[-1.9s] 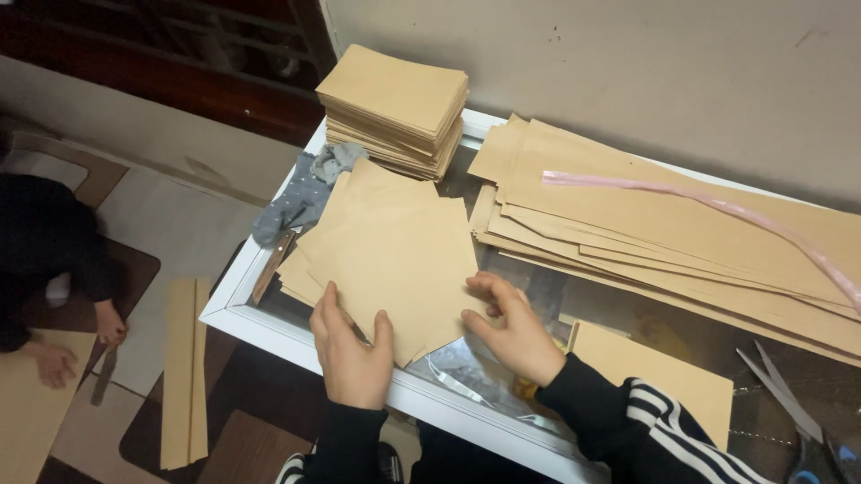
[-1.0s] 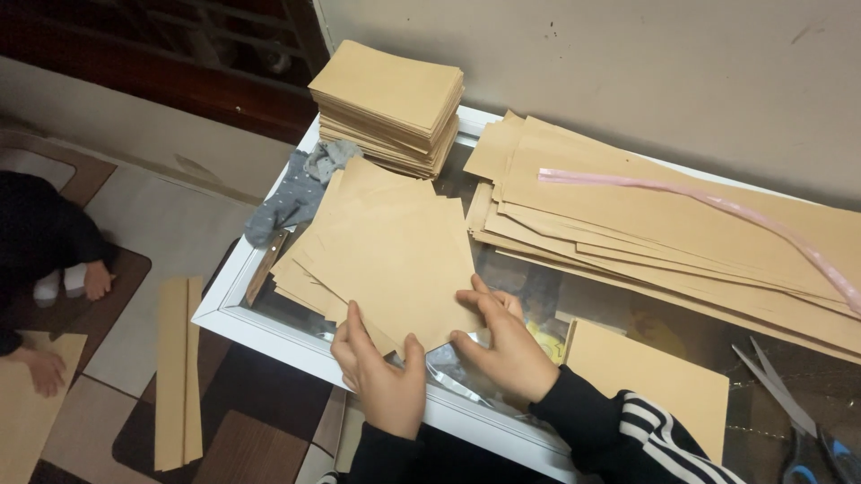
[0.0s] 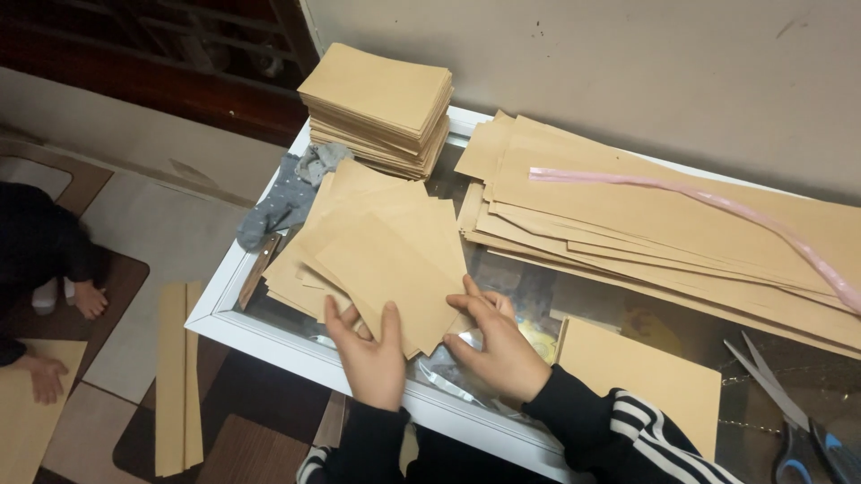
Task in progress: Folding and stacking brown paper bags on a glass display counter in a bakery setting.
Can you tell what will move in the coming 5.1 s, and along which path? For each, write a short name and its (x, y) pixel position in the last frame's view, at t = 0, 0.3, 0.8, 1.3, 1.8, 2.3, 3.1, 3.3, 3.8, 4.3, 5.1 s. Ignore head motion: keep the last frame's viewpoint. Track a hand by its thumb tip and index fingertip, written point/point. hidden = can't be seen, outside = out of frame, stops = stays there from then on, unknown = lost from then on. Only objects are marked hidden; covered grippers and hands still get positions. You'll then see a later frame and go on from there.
bunch of brown paper bags: (385, 280) (348, 264) (366, 252) (534, 331) (521, 324) (513, 343) (649, 437) (674, 432) (663, 390) (653, 385) (655, 387)
left hand: (387, 306)/(333, 294) (332, 295)/(332, 302) (341, 323)/(328, 306) (476, 349)/(468, 313) (474, 349)/(478, 326) (467, 355)/(467, 339) (555, 391)/(569, 378) (573, 400)/(580, 398) (567, 367)/(567, 341) (572, 427)/(549, 358) (431, 294)/(387, 279)
right hand: (447, 339)/(446, 303) (448, 338)/(448, 302) (486, 326)/(515, 248) (536, 342)/(552, 292) (533, 348)/(535, 306) (528, 359)/(533, 315) (688, 432)/(682, 406) (726, 441)/(716, 417) (701, 408)/(749, 382) (664, 466)/(726, 411) (689, 452)/(760, 403)

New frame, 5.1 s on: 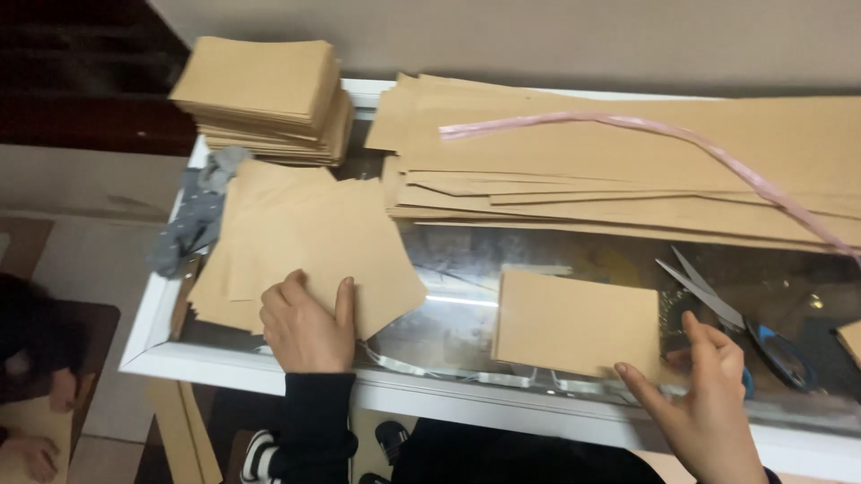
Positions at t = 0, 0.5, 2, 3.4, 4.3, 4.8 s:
bunch of brown paper bags: (336, 255) (308, 268) (288, 304) (362, 339) (502, 332) (583, 333)
left hand: (350, 282)/(304, 276) (355, 281)/(298, 281) (318, 326)/(323, 306) (338, 353)/(335, 322) (441, 330)/(435, 294) (512, 325)/(504, 291)
right hand: (625, 376)/(684, 315) (580, 366)/(611, 298) (539, 366)/(555, 297) (474, 301)/(464, 279) (604, 324)/(610, 281) (661, 346)/(676, 310)

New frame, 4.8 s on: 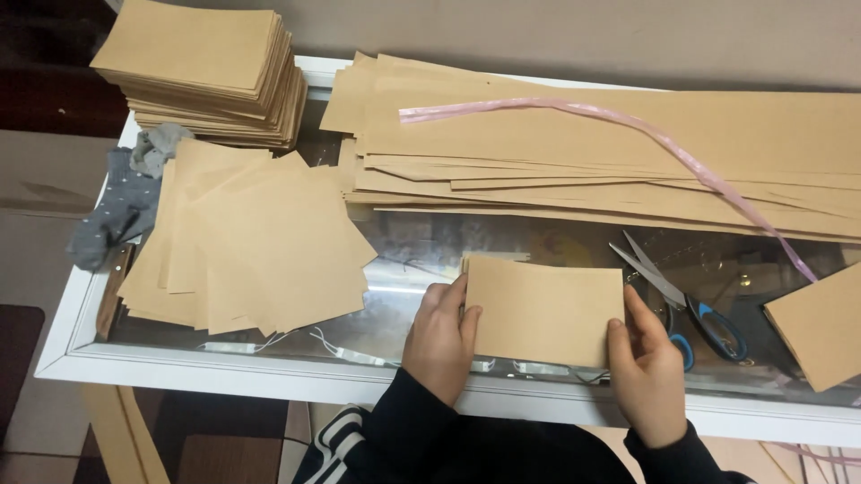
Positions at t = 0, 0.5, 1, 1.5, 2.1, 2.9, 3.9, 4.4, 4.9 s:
bunch of brown paper bags: (276, 245) (276, 245) (276, 245) (282, 243) (284, 241) (365, 304) (366, 280) stops
left hand: (474, 309)/(466, 275) (491, 366)/(459, 287) (478, 357)/(463, 286) (288, 270)/(218, 275) (250, 280)/(232, 280) (324, 330)/(297, 290) (308, 317)/(302, 305) (296, 328)/(276, 317) (298, 333)/(280, 320)
right hand: (616, 324)/(629, 290) (570, 381)/(607, 305) (586, 368)/(608, 312) (597, 348)/(627, 285) (564, 338)/(575, 279) (421, 280)/(430, 222) (431, 252)/(421, 225) (424, 263)/(415, 229) (429, 267)/(427, 217)

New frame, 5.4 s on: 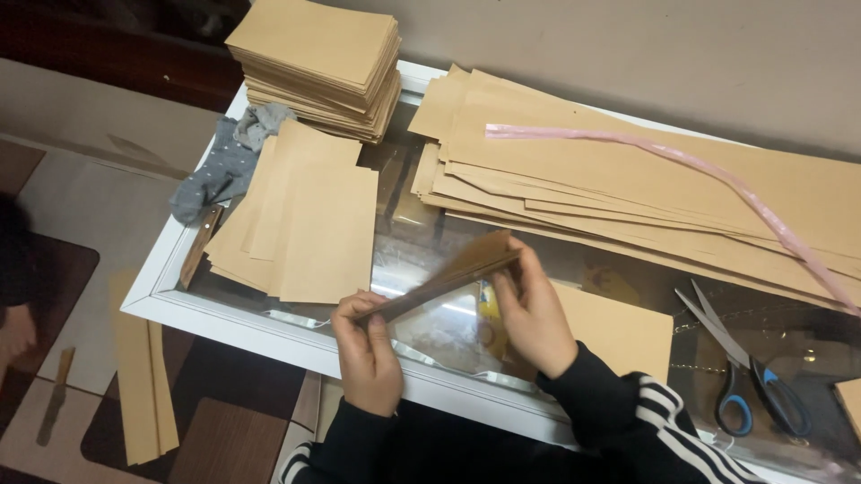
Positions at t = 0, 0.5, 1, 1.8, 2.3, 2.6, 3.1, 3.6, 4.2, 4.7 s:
bunch of brown paper bags: (441, 280) (439, 287) (604, 321) (604, 337) (602, 335) (607, 340) (607, 340) (607, 340) (607, 340) hidden
thin bunch of brown paper bags: (328, 235) (328, 235) (328, 235) (328, 235) (328, 235) (335, 220) (324, 229) (485, 300) (422, 304) (524, 297)
left hand: (372, 319)/(372, 305) (367, 319)/(373, 290) (510, 311)/(514, 279) (534, 365)/(515, 300) (523, 374)/(501, 302) (354, 241)/(311, 227) (328, 239)/(270, 236) (431, 326)/(429, 313) (367, 324)/(355, 311) (457, 309)/(442, 274)
right hand: (496, 273)/(498, 235) (514, 276)/(501, 245) (687, 337)/(685, 304) (625, 409)/(673, 362) (629, 414)/(664, 362) (670, 398)/(707, 351) (646, 383)/(664, 331) (543, 327)/(555, 255) (496, 294)/(484, 282) (604, 323)/(621, 284)

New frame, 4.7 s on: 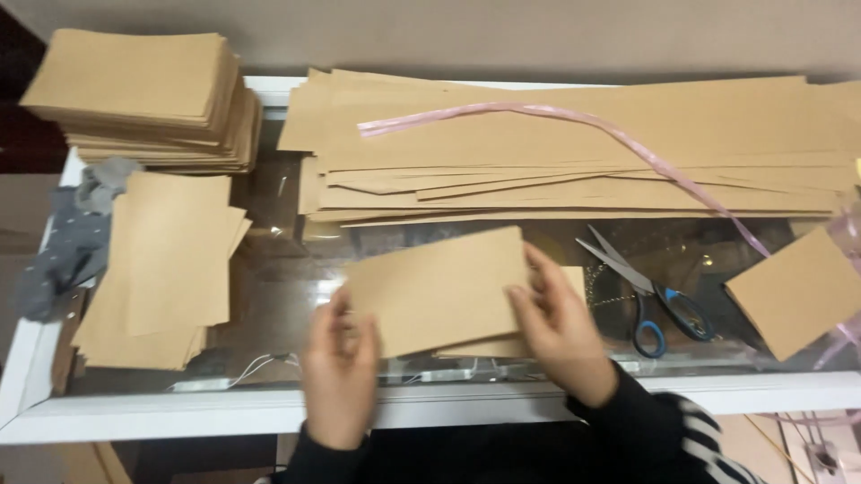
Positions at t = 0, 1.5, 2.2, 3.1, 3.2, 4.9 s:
thin bunch of brown paper bags: (436, 290) (514, 307) hidden hidden hidden hidden
neat stack of brown paper bags: (518, 336) (521, 307) (516, 319) (648, 322) (704, 328) (812, 292)
left hand: (370, 325)/(346, 293) (463, 325)/(441, 298) (443, 337)/(443, 307) (568, 343)/(549, 318) (617, 353)/(589, 318) (755, 315)/(702, 267)
right hand: (512, 295)/(521, 251) (561, 320)/(577, 298) (557, 333)/(569, 294) (735, 346)/(758, 313) (803, 341)/(813, 306) outside

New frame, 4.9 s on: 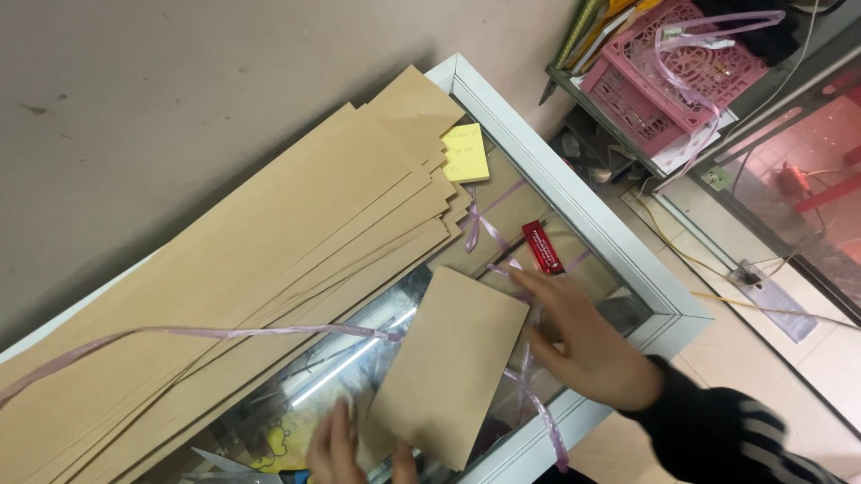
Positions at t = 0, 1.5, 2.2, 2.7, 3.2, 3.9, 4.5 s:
right hand: (524, 327)/(510, 269) outside outside outside outside outside outside

